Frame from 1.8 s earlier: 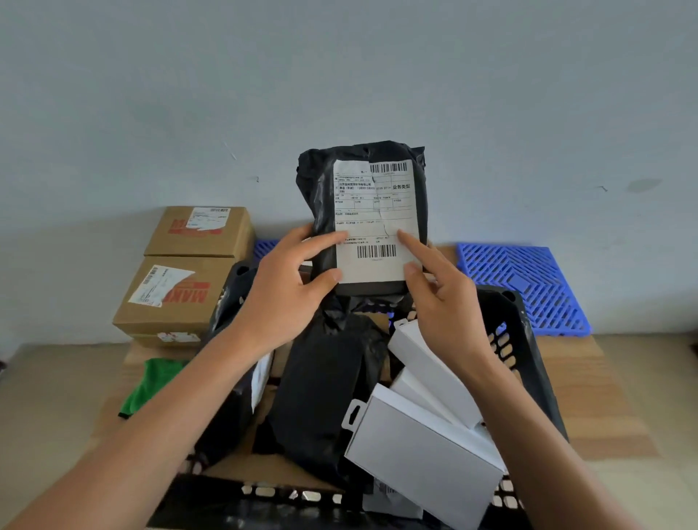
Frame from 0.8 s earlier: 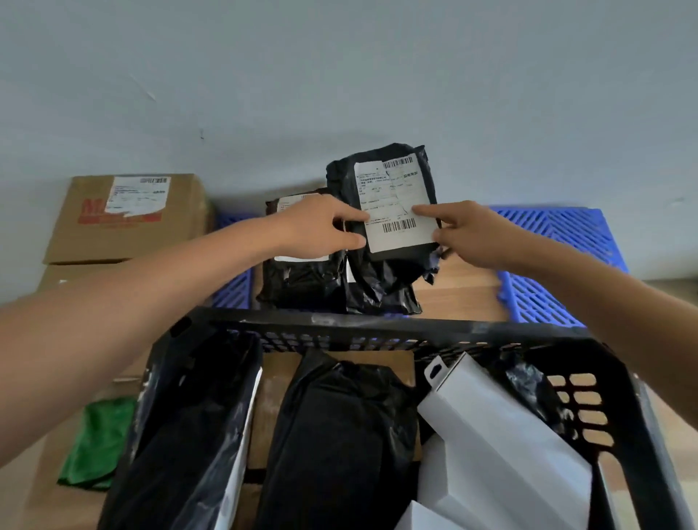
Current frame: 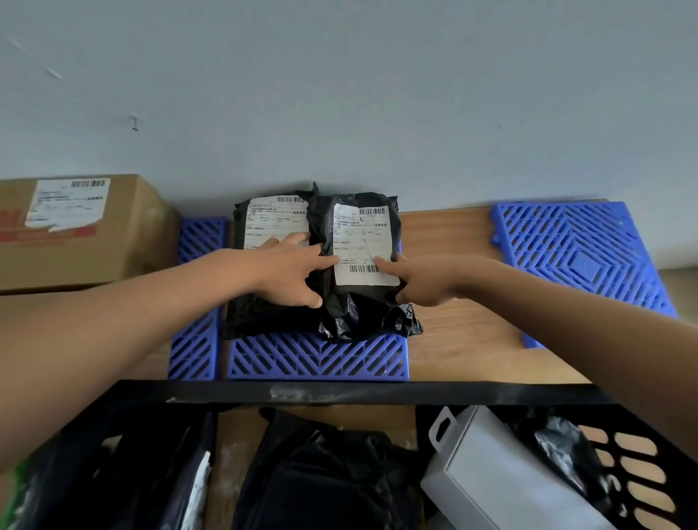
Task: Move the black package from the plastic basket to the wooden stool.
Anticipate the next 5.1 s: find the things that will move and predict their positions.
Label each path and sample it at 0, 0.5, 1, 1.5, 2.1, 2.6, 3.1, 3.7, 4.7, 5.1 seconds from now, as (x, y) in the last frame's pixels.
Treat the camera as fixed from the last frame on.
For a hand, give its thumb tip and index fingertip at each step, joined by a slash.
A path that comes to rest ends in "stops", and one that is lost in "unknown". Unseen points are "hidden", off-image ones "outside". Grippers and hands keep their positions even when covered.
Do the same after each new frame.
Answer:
flat black package with shipping label: (136, 481) (136, 481) (136, 481) (136, 481) (136, 481) (171, 438) outside outside outside outside
left hand: (321, 298)/(338, 252) (330, 292)/(339, 250) (350, 289)/(363, 245) outside/(326, 487) outside outside outside unknown
right hand: (401, 293)/(376, 252) (395, 282)/(377, 247) (399, 277)/(377, 246) outside/(389, 490) outside outside outside unknown

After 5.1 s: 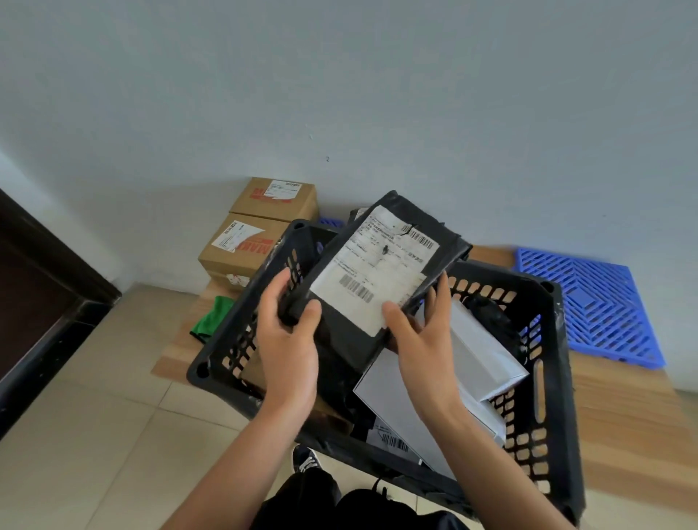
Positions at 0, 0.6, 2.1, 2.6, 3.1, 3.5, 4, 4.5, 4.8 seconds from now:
flat black package with shipping label: (376, 273) (391, 269) (372, 205) (374, 215) stops
black package with torn label: (336, 382) (336, 382) (336, 382) (336, 382) (336, 382) (336, 382) (336, 382) (356, 335) (352, 317)
left hand: (315, 303)/(290, 268) (358, 305)/(356, 252) (348, 224)/(363, 207) (355, 236)/(366, 218) (347, 215)/(356, 206) (351, 199)/(361, 186) (335, 307)/(341, 287) (344, 320)/(336, 299) (335, 301)/(328, 279)
right hand: (391, 304)/(434, 257) (425, 287)/(442, 246) (388, 221)/(386, 203) (389, 235)/(386, 211) (390, 218)/(390, 209) (381, 208)/(374, 194) (391, 309)/(384, 289) (378, 319)/(381, 298) (379, 308)/(382, 283)

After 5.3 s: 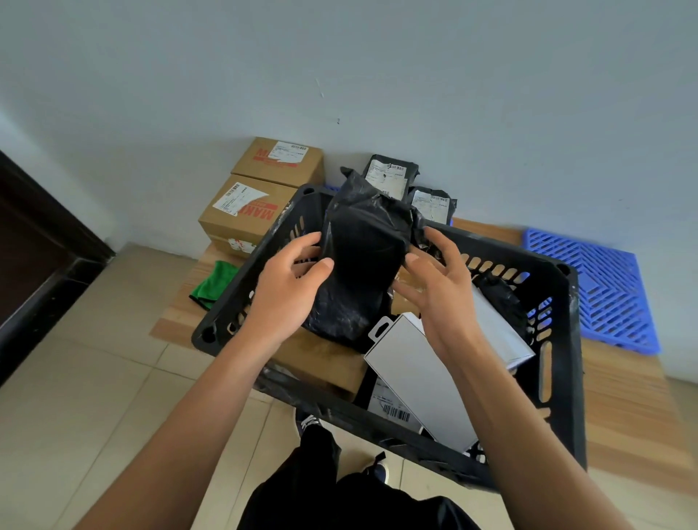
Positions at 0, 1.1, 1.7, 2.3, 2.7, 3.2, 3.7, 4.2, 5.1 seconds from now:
black package with torn label: (360, 257) (329, 282) (309, 301) (361, 304) (405, 275) (342, 270) (291, 251) (296, 263) (426, 235)
left hand: (329, 257)/(324, 230) (279, 280)/(274, 267) (250, 327)/(246, 281) (270, 320)/(276, 284) (280, 336)/(286, 300) (288, 324)/(272, 273) (242, 272)/(223, 246) (252, 269)/(245, 237) (361, 227)/(358, 181)
right hand: (407, 258)/(423, 230) (355, 328)/(348, 312) (350, 332)/(366, 303) (383, 325)/(456, 297) (393, 329)/(449, 318) (323, 329)/(357, 315) (337, 342)/(389, 328) (347, 314)/(356, 269) (475, 280)/(500, 249)

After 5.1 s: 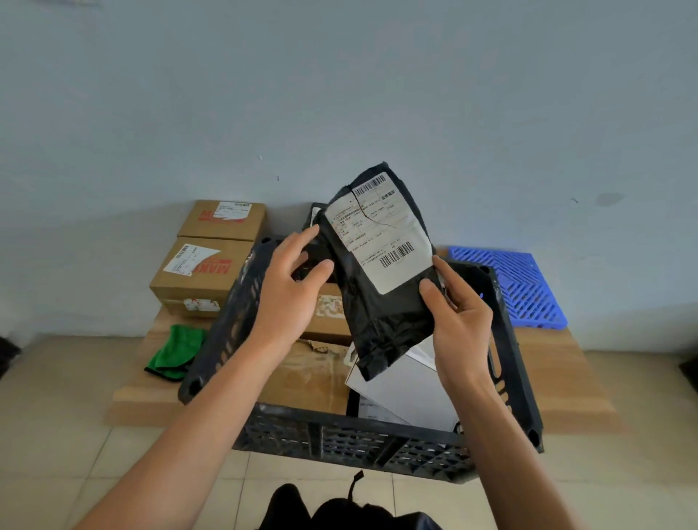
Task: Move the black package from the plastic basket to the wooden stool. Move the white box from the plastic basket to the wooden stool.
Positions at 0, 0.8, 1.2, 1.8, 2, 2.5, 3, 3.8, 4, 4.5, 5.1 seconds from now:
black package with torn label: (380, 257) (404, 199) (396, 180) (377, 223) (376, 232) (370, 242) (373, 230) stops
white box with hang tab: (428, 348) (428, 348) (428, 348) (428, 348) (428, 348) (428, 348) (428, 348) (428, 348) (423, 328) (424, 328) (431, 319)
left hand: (329, 257)/(320, 222) (387, 233)/(385, 198) (379, 196)/(381, 176) (366, 240)/(371, 229) (366, 247)/(368, 238) (354, 255)/(357, 247) (371, 227)/(372, 223) (395, 302)/(395, 290) (394, 304)/(394, 292) (392, 308)/(394, 290) (397, 299)/(405, 284)
right hand: (425, 283)/(436, 257) (434, 227)/(442, 206) (416, 196)/(415, 182) (395, 235)/(390, 229) (391, 244)/(388, 236) (383, 264)/(374, 248) (386, 226)/(383, 219) (433, 329)/(431, 308) (431, 341)/(430, 313) (426, 338)/(429, 313) (437, 332)/(439, 308)

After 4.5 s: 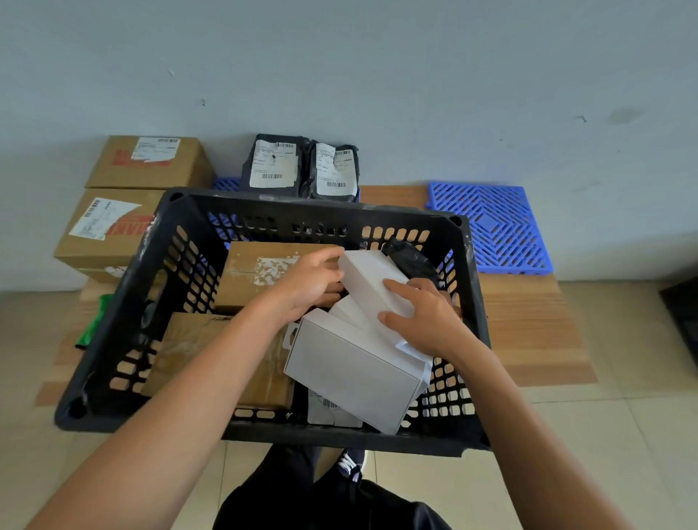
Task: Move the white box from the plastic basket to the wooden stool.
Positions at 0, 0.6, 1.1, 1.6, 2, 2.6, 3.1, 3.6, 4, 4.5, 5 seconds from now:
white box with hang tab: (382, 295) (385, 291) (347, 268) (242, 286) (214, 312) (192, 330) (193, 347) (210, 356) (200, 354) (207, 365) (184, 363)
left hand: (340, 276)/(345, 251) (338, 271)/(351, 250) (315, 285)/(303, 253) (224, 314)/(177, 248) (179, 338)/(132, 275) (128, 384)/(108, 325) (107, 397)/(130, 322) (123, 391)/(159, 351) (143, 393)/(142, 329) (134, 412)/(146, 333) (139, 425)/(121, 353)
right hand: (379, 312)/(387, 278) (386, 311)/(393, 278) (376, 300)/(369, 263) (295, 321)/(283, 286) (236, 350)/(255, 297) (208, 380)/(223, 329) (219, 394)/(213, 340) (142, 414)/(194, 342) (188, 417)/(197, 376) (213, 416)/(237, 360) (153, 418)/(229, 349)

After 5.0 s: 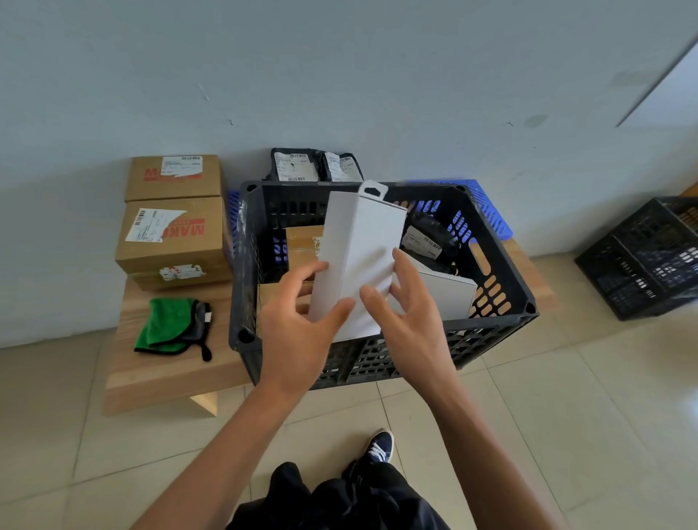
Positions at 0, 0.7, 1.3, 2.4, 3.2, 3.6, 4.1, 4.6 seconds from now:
white box with hang tab: (358, 264) (408, 260) (473, 261) outside (577, 198) (519, 216) (464, 199) (453, 199)
left hand: (354, 295)/(324, 258) (382, 291)/(369, 265) (451, 289)/(427, 258) (662, 267)/(668, 242) (561, 213)/(552, 200) (511, 233)/(499, 223) (456, 223)/(448, 209) (445, 220)/(437, 209)
right hand: (366, 286)/(395, 244) (447, 268)/(428, 254) (500, 265)/(504, 238) (695, 286)/outside (585, 217)/(579, 204) (526, 231)/(516, 222) (474, 215)/(466, 204) (462, 215)/(455, 205)

